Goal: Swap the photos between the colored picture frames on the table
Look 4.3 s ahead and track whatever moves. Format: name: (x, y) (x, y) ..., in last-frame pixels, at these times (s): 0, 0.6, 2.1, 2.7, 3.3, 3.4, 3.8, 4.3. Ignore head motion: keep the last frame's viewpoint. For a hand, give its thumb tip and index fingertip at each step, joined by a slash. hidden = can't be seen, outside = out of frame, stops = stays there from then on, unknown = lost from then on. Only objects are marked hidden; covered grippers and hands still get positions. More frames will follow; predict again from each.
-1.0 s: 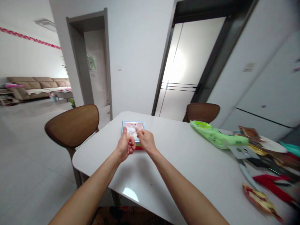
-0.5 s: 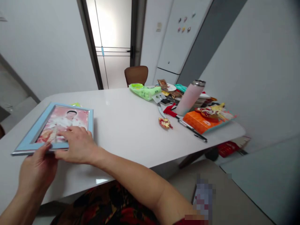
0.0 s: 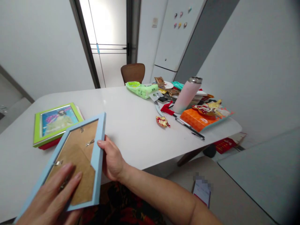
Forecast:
light blue picture frame: (73, 166) (70, 177) (69, 176) (69, 176) (73, 176) (74, 175) (75, 175) (73, 172)
brown backing board with stand: (75, 166) (59, 181) (57, 178) (55, 183) (56, 184) (61, 182) (65, 180) (61, 178)
left hand: (80, 199)/(84, 179) (88, 196)/(95, 182) (50, 198)/(49, 174) (48, 199)/(47, 174) (52, 197)/(50, 173) (54, 195)/(52, 172) (58, 192)/(55, 170) (63, 183)/(54, 168)
right hand: (99, 142)/(95, 135) (93, 159)/(88, 149) (54, 181)/(57, 183) (74, 198)/(72, 204) (68, 180)/(66, 177) (69, 160)/(69, 158) (71, 154)/(73, 149) (85, 170)/(76, 158)

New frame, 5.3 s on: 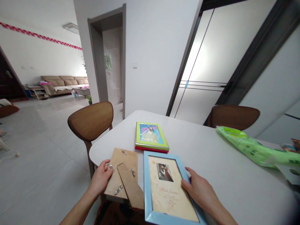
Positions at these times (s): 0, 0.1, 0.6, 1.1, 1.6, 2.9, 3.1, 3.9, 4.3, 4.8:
light blue picture frame: (169, 186) (172, 187) (176, 186) (178, 188) (175, 190) (175, 185) stops
brown backing board with stand: (123, 174) (123, 174) (123, 171) (123, 171) (123, 171) (123, 171) (123, 171) (123, 171) (124, 172) (162, 184)
pink portrait photo with cream paper back: (169, 186) (172, 187) (175, 184) (153, 170) (147, 179) (180, 187) (179, 186) (175, 186) stops
left hand: (114, 168)/(113, 163) (113, 167)/(111, 158) outside/(197, 185) (144, 179)/(146, 163) (130, 192)/(133, 178) outside/(171, 193) outside/(171, 194) outside/(170, 198) (109, 191)/(115, 171) (152, 209)/(155, 190)
right hand: (185, 178)/(185, 168) (190, 178)/(188, 168) (193, 172)/(193, 160) (193, 176)/(193, 166) (187, 178)/(186, 169) (185, 174)/(178, 163) (184, 173)/(177, 163) (180, 172)/(183, 161) (132, 192)/(133, 176) (180, 214)/(167, 191)

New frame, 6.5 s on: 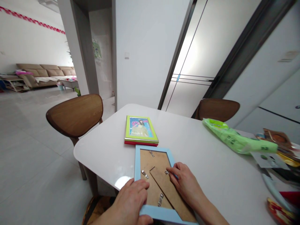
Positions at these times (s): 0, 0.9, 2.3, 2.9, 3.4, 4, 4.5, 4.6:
light blue picture frame: (158, 179) (156, 180) (154, 181) (155, 187) (156, 186) (200, 174) (214, 176) (216, 172)
brown backing board with stand: (158, 179) (157, 178) (155, 179) (155, 182) (155, 181) (186, 166) hidden hidden
left hand: outside/(148, 205) (146, 223)/(144, 208) (144, 223)/(146, 203) outside/(146, 204) outside/(156, 204) (205, 212)/(202, 202) (212, 179)/(194, 160) (209, 179)/(189, 154)
right hand: (170, 172)/(167, 171) (142, 176)/(138, 180) (151, 151)/(151, 154) (150, 151)/(152, 155) (158, 149)/(157, 154) (190, 179)/(180, 169) (210, 183)/(202, 173) (215, 179)/(211, 171)

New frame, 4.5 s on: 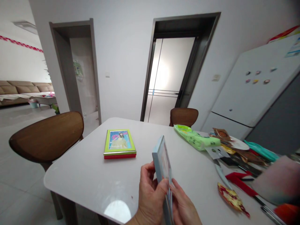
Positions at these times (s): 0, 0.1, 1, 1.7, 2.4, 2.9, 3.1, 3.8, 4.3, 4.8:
light blue picture frame: (164, 172) (168, 170) (172, 168) (171, 174) stops
lime green picture frame: (120, 141) (120, 141) (120, 141) (131, 158) (127, 186) (125, 193) (125, 193) stops
brown backing board with stand: hidden hidden hidden hidden (87, 196) (108, 197) (109, 195) (104, 193) stops
pink portrait photo with cream paper back: (165, 166) (169, 168) (172, 168) (171, 174) stops
blue photo of girl in gown with cream paper back: (120, 140) (120, 140) (120, 140) (131, 156) hidden hidden hidden hidden hidden hidden
left hand: (163, 175)/(154, 163) (164, 176)/(153, 159) (134, 165)/(131, 160) (114, 166)/(114, 167) (127, 221)/(135, 209) outside outside/(118, 207) outside/(112, 224) outside/(113, 224) outside/(114, 223)
right hand: (172, 181)/(170, 174) (177, 177)/(178, 171) (160, 160)/(159, 154) (122, 177)/(118, 169) (146, 168)/(143, 159) (142, 187)/(142, 174) (142, 187)/(141, 177) (127, 205)/(122, 204) (117, 208)/(114, 209) (114, 180)/(115, 181)

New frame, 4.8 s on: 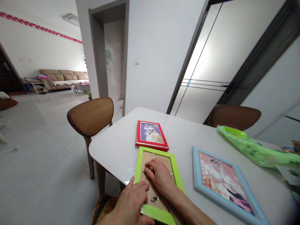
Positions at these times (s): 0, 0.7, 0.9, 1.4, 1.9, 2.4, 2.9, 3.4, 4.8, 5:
lime green picture frame: (158, 179) (160, 182) (160, 180) (168, 187) (164, 182) (168, 178) (165, 179) stops
brown backing board with stand: (158, 179) (160, 185) (160, 183) (157, 177) (121, 166) (119, 164) stops
blue photo of girl in gown with cream paper back: hidden hidden hidden (170, 160) (164, 182) (168, 178) (138, 168) (136, 173) (173, 180) (169, 180)
left hand: outside/(149, 204) outside/(155, 202) outside/(155, 203) (146, 174)/(142, 163) (113, 163)/(112, 157) (168, 201)/(166, 172) (128, 177)/(131, 159) (118, 180)/(122, 173) (151, 189)/(149, 168) (151, 205)/(155, 182)
right hand: (148, 166)/(148, 167) (159, 165)/(156, 160) (163, 188)/(161, 174) (163, 178)/(158, 168) (181, 179)/(179, 167) (185, 172)/(188, 157) (182, 173)/(183, 164) (180, 175)/(178, 170) (183, 170)/(176, 161) (177, 169)/(169, 160)

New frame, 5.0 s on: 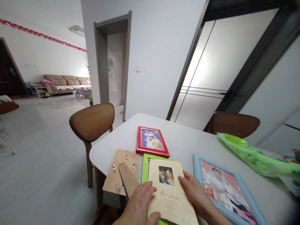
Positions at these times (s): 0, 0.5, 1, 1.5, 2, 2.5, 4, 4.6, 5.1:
brown backing board with stand: (123, 173) (123, 173) (125, 171) (167, 190) (167, 189) (167, 189) (165, 190) stops
left hand: (152, 217)/(157, 191) (139, 215)/(146, 189) (113, 189)/(119, 174) (159, 220)/(160, 201) outside/(164, 205) outside/(163, 202) outside/(157, 217) outside/(158, 217) outside/(158, 215)
right hand: (178, 177)/(170, 168) (173, 176)/(174, 173) (129, 194)/(128, 174) (183, 218)/(177, 200) (180, 194)/(175, 184) (180, 187)/(175, 184) (164, 174)/(159, 172) (159, 162)/(159, 165) (163, 166)/(163, 169)

